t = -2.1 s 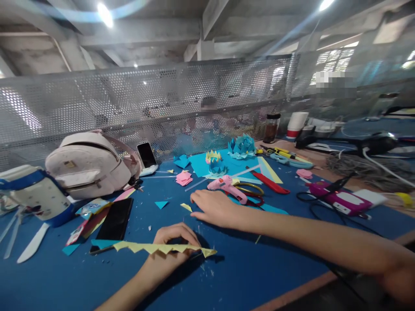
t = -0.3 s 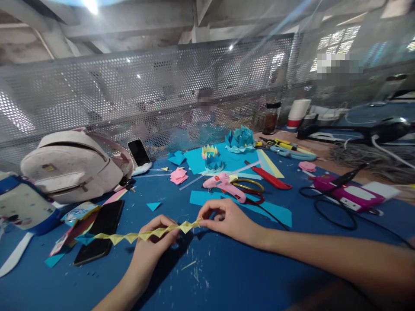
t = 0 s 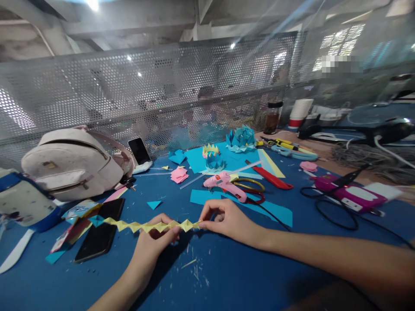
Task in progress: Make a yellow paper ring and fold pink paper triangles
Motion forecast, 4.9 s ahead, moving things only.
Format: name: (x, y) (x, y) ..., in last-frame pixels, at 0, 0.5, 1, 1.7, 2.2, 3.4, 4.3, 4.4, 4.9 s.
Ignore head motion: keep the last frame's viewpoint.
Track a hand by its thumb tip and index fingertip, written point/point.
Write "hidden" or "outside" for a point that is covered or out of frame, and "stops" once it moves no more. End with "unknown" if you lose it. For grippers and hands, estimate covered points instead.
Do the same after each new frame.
yellow zigzag paper strip with blue tip: (144, 227) (155, 220) (154, 220) (157, 215) (154, 216) (159, 213) (162, 210) (162, 210) (157, 212)
small yellow folded paper triangle: (197, 225) (197, 229) (196, 229) (196, 230) (195, 235) (198, 239) (198, 240) (198, 240) (197, 234)
left hand: (181, 224)/(175, 232) (183, 224)/(175, 231) (183, 224)/(174, 232) (183, 227)/(180, 222) (187, 229)/(183, 229) (189, 226)/(183, 227) (191, 232)/(178, 239) (191, 232)/(179, 240) (193, 234)/(187, 234)
right hand: (195, 228)/(202, 224) (193, 234)/(203, 228) (193, 233)/(202, 228) (196, 231)/(201, 229) (194, 236)/(201, 233) (195, 236)/(200, 234) (194, 236)/(200, 234) (193, 236)/(200, 235) (194, 240)/(194, 235)

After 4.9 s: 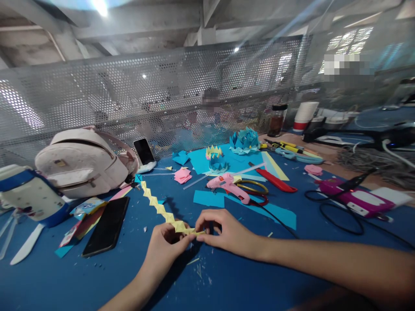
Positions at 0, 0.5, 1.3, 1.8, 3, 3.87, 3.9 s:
yellow zigzag paper strip with blue tip: (162, 211) (152, 222) (153, 222) (153, 221) (151, 224) (145, 224) (145, 224)
left hand: (196, 233)/(190, 233) (194, 230)/(190, 233) (193, 233)/(192, 238) (191, 228)/(191, 235) (193, 228)/(192, 234) (188, 226)/(188, 227) (188, 227)/(187, 227)
right hand: (197, 239)/(197, 234) (201, 235)/(199, 234) (197, 240)/(198, 237) (197, 236)/(198, 232) (198, 233)/(204, 234) (193, 231)/(197, 234) (193, 232)/(197, 235)

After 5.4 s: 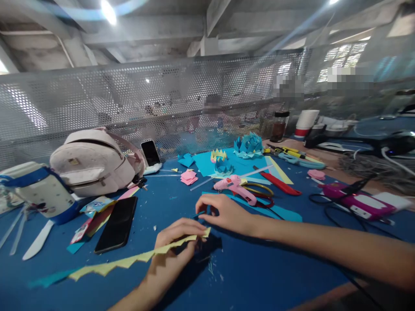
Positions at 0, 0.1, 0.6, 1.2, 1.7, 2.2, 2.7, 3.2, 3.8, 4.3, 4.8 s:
yellow zigzag paper strip with blue tip: (130, 261) (129, 259) (139, 238) (152, 230) (155, 227) (157, 221) (161, 218) (166, 215) (167, 216) (158, 235) (154, 246)
small blue folded paper triangle: (202, 213) (205, 217) (212, 226) (212, 220) (213, 222) (211, 226) (212, 228) (211, 233) stops
left hand: (197, 235)/(206, 236) (191, 227)/(199, 226) (192, 219)/(192, 219) (197, 220)/(192, 222) (202, 223)/(197, 228) (202, 221)/(195, 227) (204, 222)/(197, 230) (208, 233)/(202, 233) (207, 232)/(203, 235) (208, 241)/(213, 231) (205, 234)/(206, 232)
right hand: (200, 217)/(198, 215) (207, 219)/(206, 218) (219, 221)/(216, 230) (214, 225)/(207, 212) (210, 226)/(212, 221) (209, 227)/(210, 230) (208, 235)/(210, 233) (212, 238)/(212, 238) (212, 238)/(210, 239) (212, 240)/(209, 236) (212, 238)/(208, 231)

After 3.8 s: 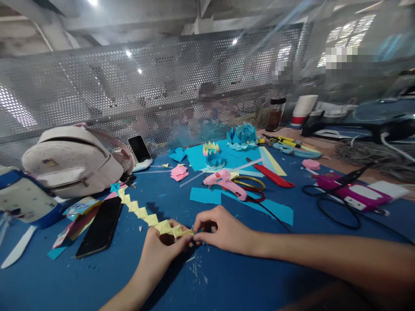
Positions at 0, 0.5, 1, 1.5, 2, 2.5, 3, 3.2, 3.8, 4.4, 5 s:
yellow zigzag paper strip with blue tip: (149, 217) (136, 239) (131, 252) (129, 263) (140, 274) (131, 274) (133, 269) (134, 269) (128, 274) (128, 275) (125, 274)
small blue folded paper triangle: (196, 233) (198, 233) (197, 234) (199, 235) (198, 236) (212, 231) stops
pink hot glue gun: (224, 181) (224, 181) (224, 181) (224, 181) (224, 181) (224, 181) (219, 178) (221, 187) (217, 206) (217, 204) (220, 200)
left hand: (192, 231)/(188, 235) (191, 242)/(196, 231) (188, 235)/(189, 232) (192, 239)/(190, 236) (190, 245)/(187, 248) (183, 240)/(180, 243) (180, 235)/(177, 239) stops
right hand: (196, 238)/(194, 239) (196, 240)/(194, 236) (196, 237)/(192, 231) (198, 237)/(196, 236) (199, 235)/(196, 235) (235, 206)/(248, 210) (218, 186)/(219, 184) (222, 197)/(223, 206) (220, 216)/(228, 225) (221, 212)/(231, 219) (221, 209)/(228, 216)

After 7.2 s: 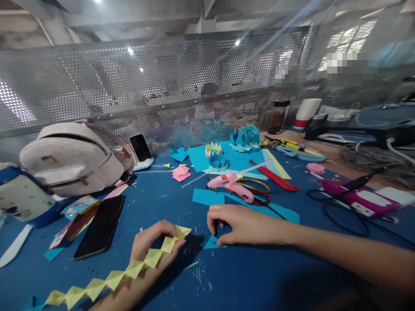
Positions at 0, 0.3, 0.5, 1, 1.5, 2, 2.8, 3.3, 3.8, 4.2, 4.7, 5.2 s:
yellow zigzag paper strip with blue tip: (117, 277) (119, 277) (119, 278) (120, 276) (124, 276) (126, 272) (135, 242) (143, 229) (149, 229) (150, 228) (144, 229) (147, 229)
small blue folded paper triangle: (211, 243) (210, 250) (210, 251) (208, 236) (202, 234) (201, 238) (208, 245) (207, 247) (207, 251) (206, 251) (204, 248) (204, 247)
left hand: (182, 236)/(177, 239) (182, 237)/(177, 240) (182, 236)/(176, 240) (186, 239)/(181, 243) (192, 246)/(186, 250) (192, 246)/(187, 248) (191, 235)/(187, 242) (192, 234)/(186, 238) (193, 236)/(187, 240) (192, 235)/(186, 240) (193, 238)/(187, 241) (193, 236)/(183, 241)
right hand: (219, 245)/(215, 236) (215, 253)/(214, 248) (216, 257)/(214, 253) (210, 244)/(210, 230) (205, 234)/(207, 233) (206, 239)/(207, 236) (203, 243)/(208, 241) (202, 244)/(206, 239) (200, 247)/(205, 242) (200, 247)/(205, 243) (200, 244)/(204, 243) (198, 242)/(203, 241)

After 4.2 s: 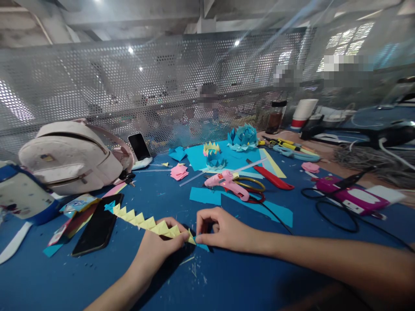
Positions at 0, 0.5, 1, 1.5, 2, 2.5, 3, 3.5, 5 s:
yellow zigzag paper strip with blue tip: (148, 224) (142, 225) (145, 225) (145, 224) (144, 222) (146, 220) (146, 219) (159, 213) (152, 213)
small blue folded paper triangle: (202, 245) (200, 243) (199, 242) (199, 242) (199, 240) (199, 241) (199, 242) (198, 236) (195, 236)
right hand: (196, 242)/(201, 238) (196, 239)/(200, 238) (194, 238)/(199, 236) (195, 238)/(198, 237) (194, 235)/(199, 234) (194, 237)/(199, 236) (194, 237)/(199, 236) (194, 231)/(200, 232) (193, 234)/(196, 231)

